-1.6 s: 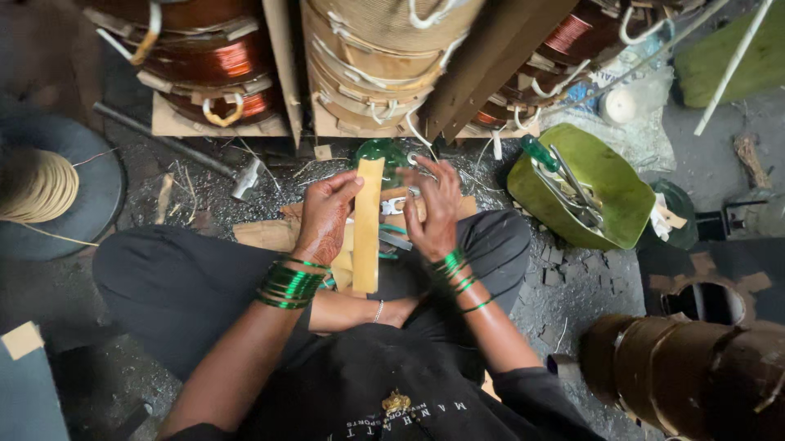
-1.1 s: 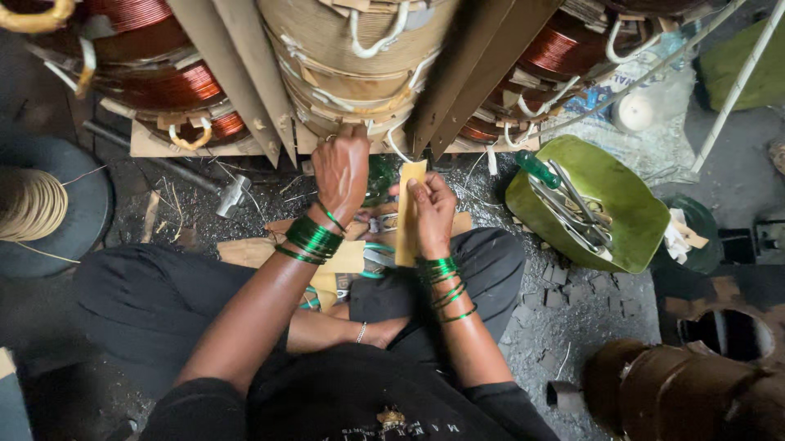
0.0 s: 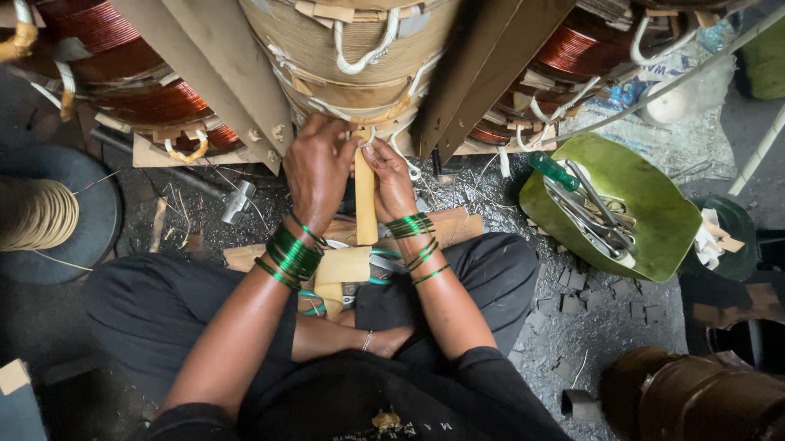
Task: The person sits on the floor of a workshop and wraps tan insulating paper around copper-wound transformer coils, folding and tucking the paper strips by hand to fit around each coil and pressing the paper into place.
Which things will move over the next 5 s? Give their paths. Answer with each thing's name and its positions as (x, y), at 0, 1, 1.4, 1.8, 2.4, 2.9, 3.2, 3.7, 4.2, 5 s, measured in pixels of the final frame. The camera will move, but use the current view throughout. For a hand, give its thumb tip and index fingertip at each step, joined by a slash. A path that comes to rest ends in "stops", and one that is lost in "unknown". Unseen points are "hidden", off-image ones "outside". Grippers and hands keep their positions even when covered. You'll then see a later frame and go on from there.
tan insulating paper strip: (365, 196) (371, 152) (374, 157) (374, 156) (375, 141) (353, 117) (373, 126) (367, 126) (367, 138) (362, 149)
left hand: (359, 139)/(350, 127) (355, 140)/(357, 130) (362, 169)/(368, 145) (366, 142)/(359, 130) (368, 158)/(367, 134) (376, 131)/(353, 128) (370, 139)/(365, 128) (369, 146)/(356, 119) (365, 130)/(373, 133) (332, 152)/(345, 168)
right hand: (363, 142)/(351, 130) (371, 147)/(362, 148) (374, 142)/(366, 139) (369, 139)/(361, 137) (380, 139)/(384, 143) (396, 154)/(381, 138) (381, 153)/(369, 129) (382, 140)/(379, 132) (381, 143)/(375, 132) (390, 146)/(383, 140)

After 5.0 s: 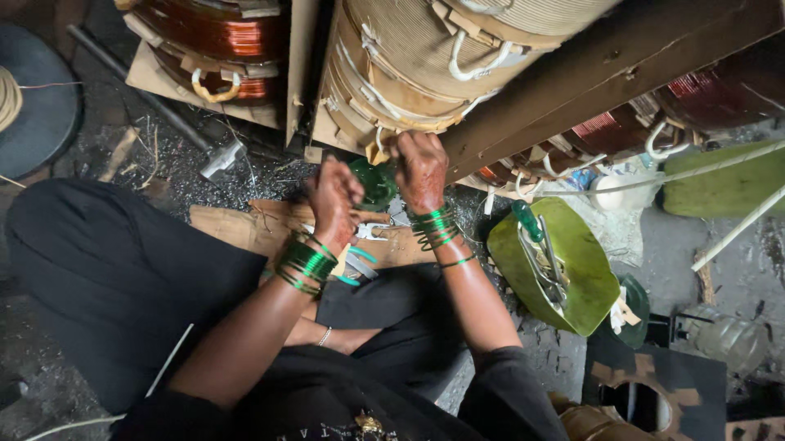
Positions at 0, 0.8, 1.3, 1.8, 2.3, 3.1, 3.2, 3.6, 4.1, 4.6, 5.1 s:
tan insulating paper strip: (377, 151) (378, 184) (376, 125) (388, 139) (372, 173) (387, 140) (387, 143) (386, 145) (384, 144) (367, 165) (388, 145)
left hand: (348, 144)/(354, 163) (394, 174)/(397, 180) (377, 136)/(376, 131) (382, 138)/(383, 128) (385, 158)/(370, 155) (386, 134)/(386, 131) (387, 132)/(384, 128) (373, 146)/(381, 126) (382, 149)/(379, 139) (380, 156)/(374, 160) (366, 131)/(375, 134)
right hand: (403, 157)/(400, 150) (403, 168)/(390, 143) (395, 148)/(414, 139) (384, 157)/(389, 142) (393, 156)/(389, 139) (394, 150)/(402, 147) (386, 156)/(394, 140) (375, 149)/(382, 142) (388, 148)/(391, 147) (394, 168)/(393, 145) (381, 150)/(387, 154)

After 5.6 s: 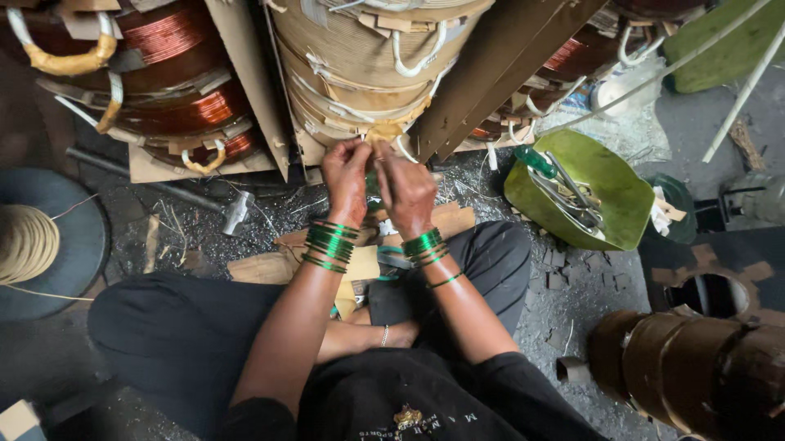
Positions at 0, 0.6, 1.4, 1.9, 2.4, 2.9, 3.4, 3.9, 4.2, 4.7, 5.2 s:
tan insulating paper strip: (381, 132) (373, 148) (370, 157) (369, 153) (368, 154) (365, 144) (368, 139) (368, 143) stops
left hand: (369, 131)/(365, 128) (374, 137)/(368, 127) (368, 147)/(370, 123) (372, 141)/(370, 127) (372, 138)/(375, 123) (374, 137)/(377, 122) (374, 133)/(369, 123) (374, 138)/(368, 127) (374, 133)/(372, 135) (374, 142)/(379, 157) (372, 151)/(373, 134)
right hand: (375, 161)/(380, 140) (365, 151)/(353, 148) (382, 171)/(376, 141) (358, 212)/(367, 201) (374, 158)/(386, 140) (377, 152)/(373, 145) (388, 138)/(397, 127) (390, 161)/(385, 147) (391, 152)/(383, 137) (375, 155)/(369, 134) (377, 156)/(380, 137)

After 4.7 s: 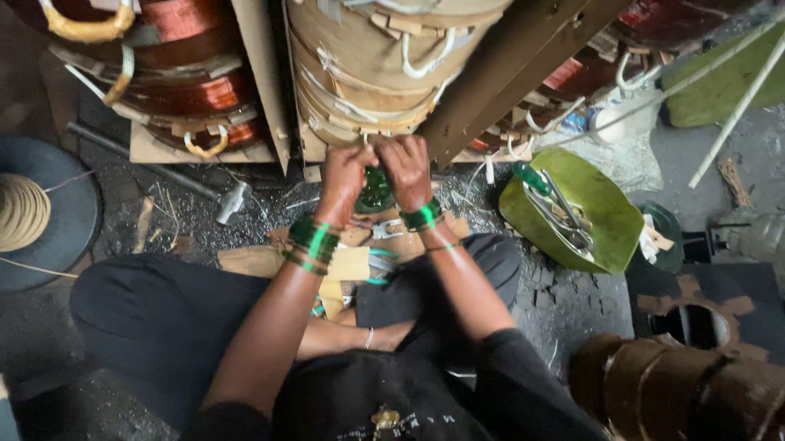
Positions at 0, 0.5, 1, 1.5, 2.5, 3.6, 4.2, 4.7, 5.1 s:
tan insulating paper strip: (347, 266) (347, 266) (347, 266) (347, 266) (473, 282) (506, 295) (496, 291) (502, 295) (370, 295)
left hand: (377, 145)/(380, 160) (374, 153)/(376, 136) (375, 141)/(375, 134) (347, 175)/(352, 160) (438, 271)/(431, 257) (436, 275)/(459, 277) (438, 269)/(445, 272) (473, 279)/(480, 284) (317, 308)/(327, 301)
right hand: (376, 157)/(372, 136) (378, 158)/(383, 140) (388, 162)/(384, 142) (371, 195)/(376, 173) (500, 290)/(500, 278) (534, 308)/(532, 309) (524, 303)/(530, 292) (519, 286)/(518, 283) (488, 237)/(494, 220)

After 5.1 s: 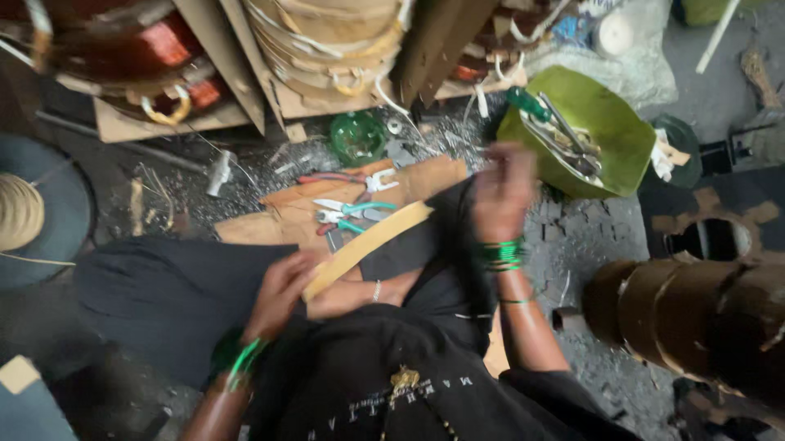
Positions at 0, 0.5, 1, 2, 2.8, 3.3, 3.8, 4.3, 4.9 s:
tan insulating paper strip: (365, 247) (294, 275) (307, 218) (425, 214) (539, 198) (531, 202) (559, 160) (561, 100) (540, 53)
left hand: (319, 268)/(329, 260) (229, 294)/(269, 282) (297, 222)/(306, 212) (413, 170)/(425, 159) unknown
right hand: (484, 173)/(488, 153) (343, 166)/(347, 125) (348, 161)/(348, 120) (459, 201)/(437, 167) (538, 166)/(525, 159) (530, 182)/(520, 177) (560, 132)/(550, 126) (551, 71)/(556, 62) (525, 56)/(520, 54)

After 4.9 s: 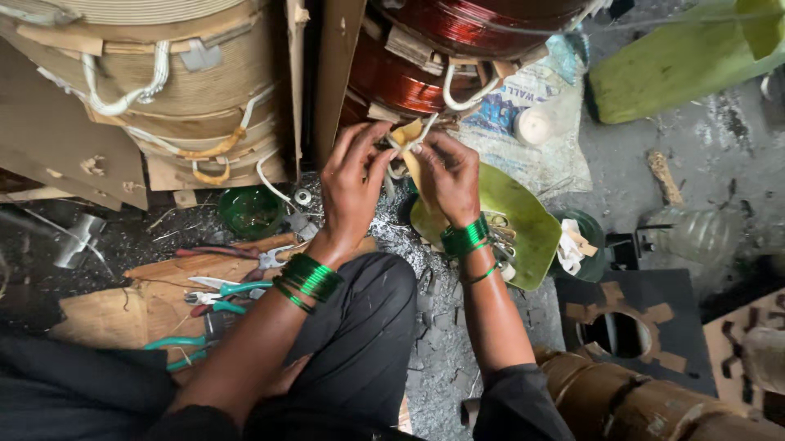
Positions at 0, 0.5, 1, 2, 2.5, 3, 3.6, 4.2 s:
tan insulating paper strip: (413, 157) (420, 162) (433, 141) (449, 151) (432, 186) (429, 120) (439, 156) (364, 141)
left hand: (391, 150)/(385, 125) (396, 139)/(397, 133) (422, 144)/(416, 141) (429, 131)/(423, 124) (438, 133)/(432, 126) (434, 145)/(422, 133) (462, 168)/(460, 168) (415, 154)/(419, 138)
right hand: (418, 149)/(414, 145) (411, 161)/(418, 135) (441, 145)/(437, 140) (459, 167)/(463, 163) (439, 162)/(438, 158) (449, 143)/(424, 128) (448, 143)/(426, 124) (433, 140)/(433, 125)

